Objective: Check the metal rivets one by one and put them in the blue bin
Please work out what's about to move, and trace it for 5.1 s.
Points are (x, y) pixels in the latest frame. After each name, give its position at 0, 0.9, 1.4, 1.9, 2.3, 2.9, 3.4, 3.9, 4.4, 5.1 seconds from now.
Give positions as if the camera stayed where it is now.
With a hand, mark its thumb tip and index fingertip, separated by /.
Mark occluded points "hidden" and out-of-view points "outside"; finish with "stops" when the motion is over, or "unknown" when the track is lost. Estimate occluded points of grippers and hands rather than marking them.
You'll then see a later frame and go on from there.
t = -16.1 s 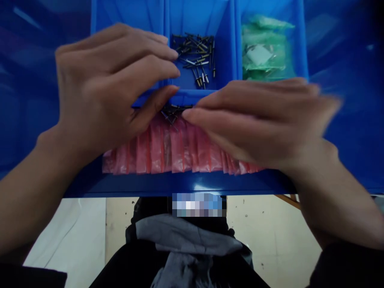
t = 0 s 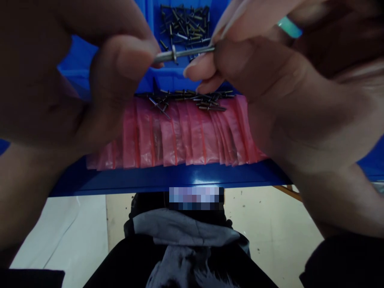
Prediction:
metal blind rivet: hidden hidden hidden hidden hidden (170, 53) (180, 49) (182, 50) (182, 55) hidden

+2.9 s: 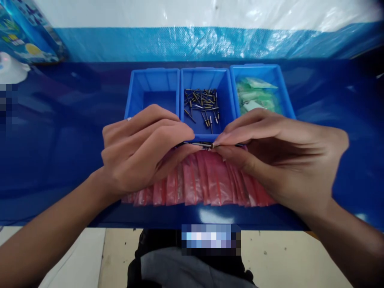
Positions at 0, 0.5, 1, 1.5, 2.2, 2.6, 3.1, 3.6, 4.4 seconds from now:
left hand: (196, 150)/(195, 145) (190, 149)/(194, 142) (191, 151)/(191, 144) (190, 149)/(193, 144) (187, 140)/(197, 125) (189, 146)/(202, 132) (184, 144)/(192, 142) (190, 143)/(194, 138) (186, 143)/(194, 123)
right hand: (220, 146)/(220, 146) (222, 144)/(223, 141) (226, 146)/(228, 143) (223, 145)/(226, 148) (208, 161)/(200, 160) (227, 147)/(215, 158) (222, 141)/(212, 142) (225, 148)/(227, 138) unknown

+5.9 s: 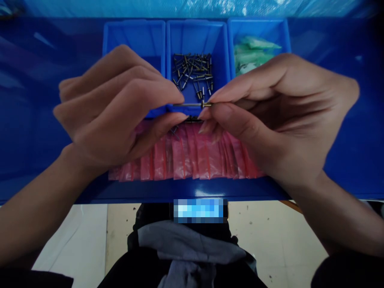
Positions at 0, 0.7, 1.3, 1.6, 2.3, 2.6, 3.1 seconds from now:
left hand: (166, 130)/(180, 105) (164, 132)/(181, 110) (173, 118)/(179, 91) (169, 114)/(181, 92) (176, 131)/(189, 101) (166, 127)/(181, 114) (162, 119)/(173, 104)
right hand: (216, 115)/(214, 94) (215, 121)/(217, 92) (220, 108)/(202, 70) (200, 134)/(186, 132) (210, 114)/(202, 132) (214, 110)/(206, 105) (207, 113)/(212, 102)

